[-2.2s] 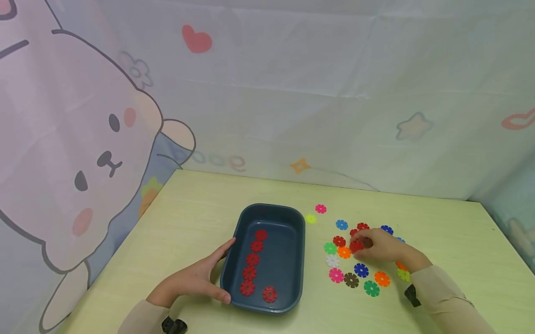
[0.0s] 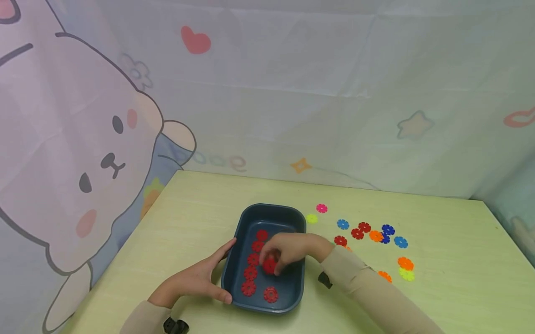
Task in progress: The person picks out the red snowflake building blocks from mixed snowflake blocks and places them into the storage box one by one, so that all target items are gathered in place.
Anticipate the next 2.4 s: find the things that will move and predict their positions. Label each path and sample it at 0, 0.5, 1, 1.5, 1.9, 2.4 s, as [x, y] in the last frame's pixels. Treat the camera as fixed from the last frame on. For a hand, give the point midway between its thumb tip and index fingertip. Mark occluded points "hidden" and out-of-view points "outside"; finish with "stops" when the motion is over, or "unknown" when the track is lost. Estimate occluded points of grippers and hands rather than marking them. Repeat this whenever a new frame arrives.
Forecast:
red snowflake block: [270, 265] [272, 274] [273, 278] stops
right hand: [267, 264] [269, 271] [269, 272] [266, 264] [288, 238] unknown

